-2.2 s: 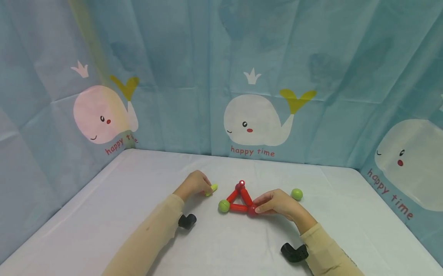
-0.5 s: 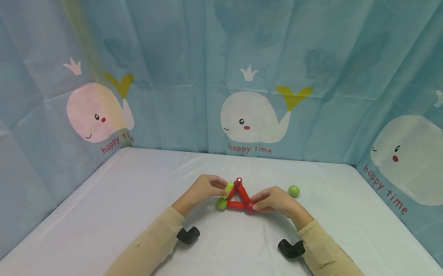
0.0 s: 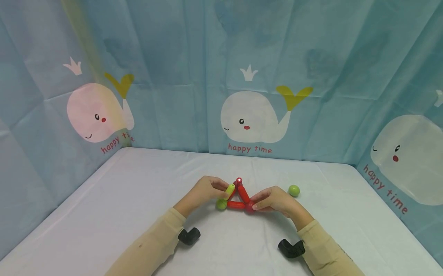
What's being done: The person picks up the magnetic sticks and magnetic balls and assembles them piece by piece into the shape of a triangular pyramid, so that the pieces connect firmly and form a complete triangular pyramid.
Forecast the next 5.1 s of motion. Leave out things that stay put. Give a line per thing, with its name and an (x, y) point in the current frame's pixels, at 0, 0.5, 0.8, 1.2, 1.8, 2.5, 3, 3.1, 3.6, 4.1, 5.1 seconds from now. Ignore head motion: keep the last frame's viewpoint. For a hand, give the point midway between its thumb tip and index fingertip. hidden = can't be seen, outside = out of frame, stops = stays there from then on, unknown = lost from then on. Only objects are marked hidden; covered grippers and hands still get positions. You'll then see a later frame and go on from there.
right hand: (247, 206) (242, 198) (239, 196) (240, 196) (239, 196) (238, 191) (238, 192) (238, 192) (237, 192) (237, 192) (242, 201)

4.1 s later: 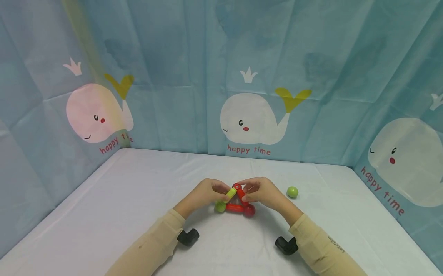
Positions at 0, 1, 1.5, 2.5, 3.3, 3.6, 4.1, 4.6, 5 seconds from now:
green magnetic ball: (292, 192) (292, 192) (292, 192) (292, 192) (292, 192) (292, 193) (288, 193) (271, 182) (256, 181)
left hand: (227, 198) (219, 199) (214, 203) (214, 199) stops
right hand: (236, 193) (242, 202) (244, 206) (271, 179) (293, 184) (294, 188) (286, 192) (267, 182) (251, 179)

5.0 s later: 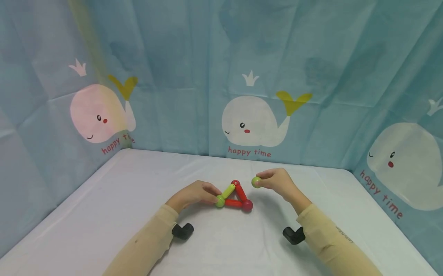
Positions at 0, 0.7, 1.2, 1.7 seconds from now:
green magnetic ball: (257, 182) (243, 177) (237, 178) (236, 181)
right hand: (252, 180) (238, 175) (231, 177) (230, 180)

